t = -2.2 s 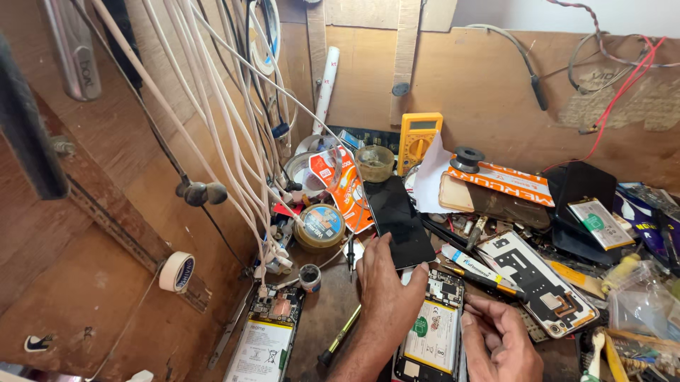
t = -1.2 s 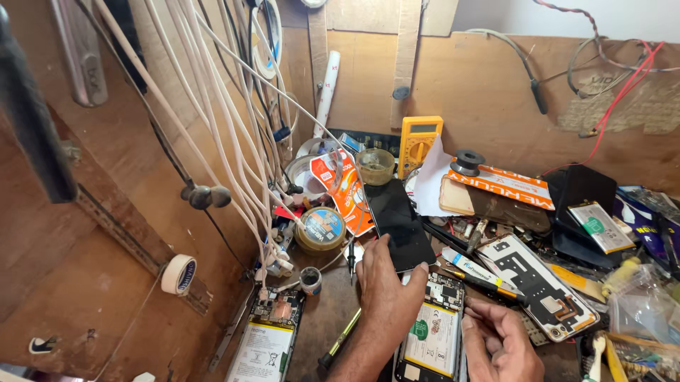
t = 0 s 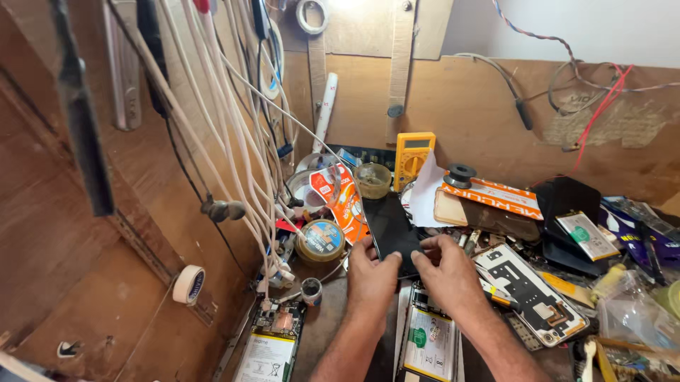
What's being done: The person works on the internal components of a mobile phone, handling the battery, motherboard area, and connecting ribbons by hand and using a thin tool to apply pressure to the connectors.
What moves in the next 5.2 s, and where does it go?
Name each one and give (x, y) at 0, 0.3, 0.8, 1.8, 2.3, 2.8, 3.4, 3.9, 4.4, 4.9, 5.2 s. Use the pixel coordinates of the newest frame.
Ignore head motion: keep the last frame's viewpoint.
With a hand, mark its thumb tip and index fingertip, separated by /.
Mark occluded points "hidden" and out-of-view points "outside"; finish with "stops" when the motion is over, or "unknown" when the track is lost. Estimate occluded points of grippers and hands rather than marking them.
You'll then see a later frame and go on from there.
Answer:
black smartphone: (394, 236) (393, 229) (404, 243) (413, 246) (424, 245) (429, 243) (437, 240) stops
left hand: (397, 256)/(374, 239) (386, 246)/(391, 241) (391, 256)/(402, 250) (399, 266)/(409, 256) (407, 268)/(416, 254) (409, 267)/(419, 254) (416, 268)/(423, 254) (415, 267)/(424, 253) (416, 268)/(425, 254) stops
right hand: (416, 256)/(426, 248) (418, 245)/(421, 241) (437, 245)/(432, 243) (442, 256)/(438, 248) (447, 253)/(437, 257) (450, 251)/(439, 253) (462, 246)/(447, 250) stops

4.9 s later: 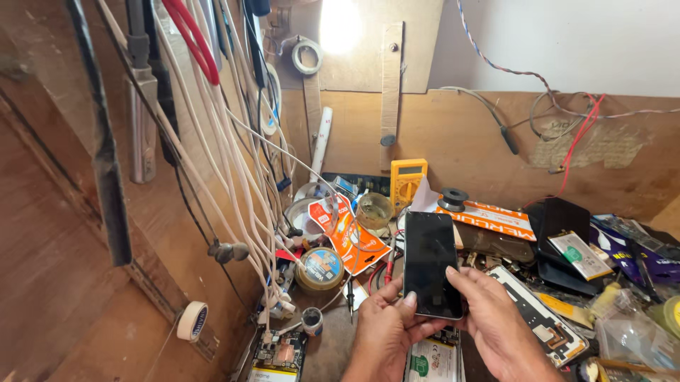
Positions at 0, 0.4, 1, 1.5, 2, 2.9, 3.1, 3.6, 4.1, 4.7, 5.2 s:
left hand: (413, 294)/(417, 275) (415, 295)/(422, 276) (417, 293)/(425, 273) (416, 292)/(426, 276) (421, 296)/(428, 277) (421, 298)/(429, 281) (421, 298)/(428, 282) (423, 297)/(431, 279) (422, 298)/(428, 279) (422, 300)/(430, 281) (423, 300)/(433, 283)

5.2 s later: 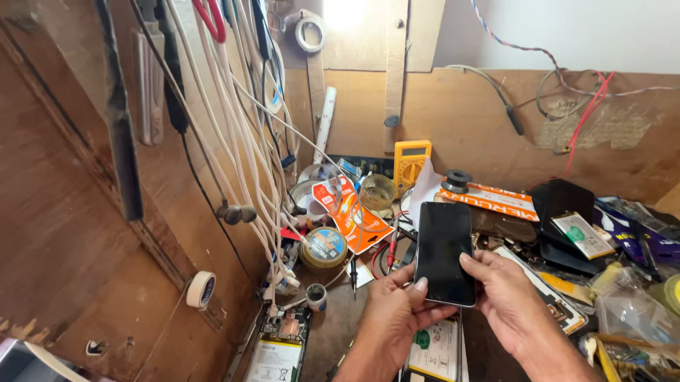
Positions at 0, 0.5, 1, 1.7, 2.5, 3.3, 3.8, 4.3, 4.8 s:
black smartphone: (444, 254) (450, 255) (449, 260) (503, 237) (667, 183) (645, 179) (641, 177) (635, 175) (626, 176)
left hand: (425, 282)/(435, 265) (426, 274)/(433, 266) (424, 275)/(426, 259) (441, 260)/(436, 245) (418, 255)/(421, 246) (407, 257)/(410, 246) (399, 274)/(394, 255) (464, 349)/(397, 285) (460, 351)/(390, 289)
right hand: (464, 254)/(454, 255) (468, 257)/(457, 258) (468, 264)/(459, 262) (528, 233)/(523, 238) (667, 191)/outside (639, 185)/(660, 177) unknown

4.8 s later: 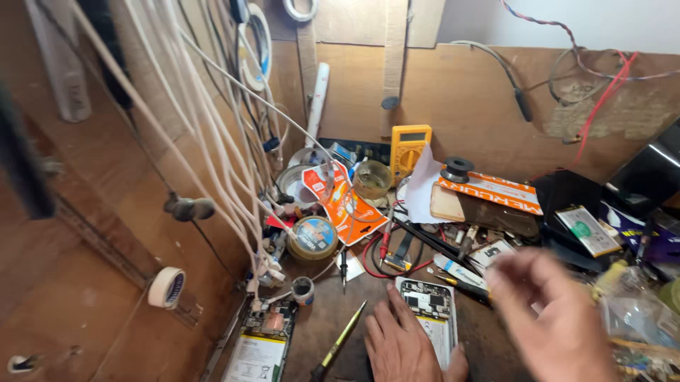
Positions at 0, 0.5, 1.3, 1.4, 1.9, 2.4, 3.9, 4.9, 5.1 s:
left hand: (457, 353)/(384, 285) (449, 354)/(380, 294) (419, 326)/(393, 283) (411, 310)/(396, 275) (413, 326)/(398, 279) (443, 362)/(394, 286) (437, 312)/(414, 267) (453, 325)/(423, 267) (455, 324)/(425, 267)
right hand: (495, 279)/(502, 262) (454, 322)/(463, 312) (482, 315)/(487, 311) (483, 314)/(487, 309) (486, 319)/(487, 313) (485, 320)/(487, 314) (497, 300)/(510, 281) (471, 332)/(478, 288) (469, 330)/(480, 288)

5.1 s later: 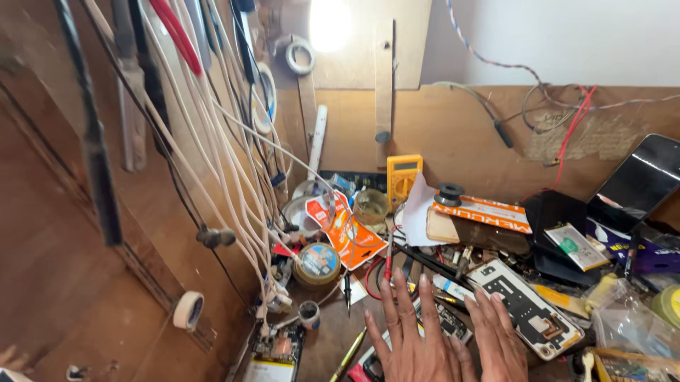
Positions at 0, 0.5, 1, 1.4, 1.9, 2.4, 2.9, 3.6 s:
left hand: (450, 336)/(418, 282) (447, 324)/(429, 284) (454, 324)/(428, 279) (464, 331)/(426, 274) (446, 355)/(401, 297) (439, 365)/(393, 301) (442, 369)/(392, 304) (445, 365)/(392, 306)
right hand: (465, 342)/(472, 301) (472, 341)/(478, 310) (471, 334)/(476, 304) (481, 335)/(490, 301) (466, 344)/(472, 321) (465, 347)/(467, 337) (443, 332)/(457, 336) (438, 332)/(455, 340)

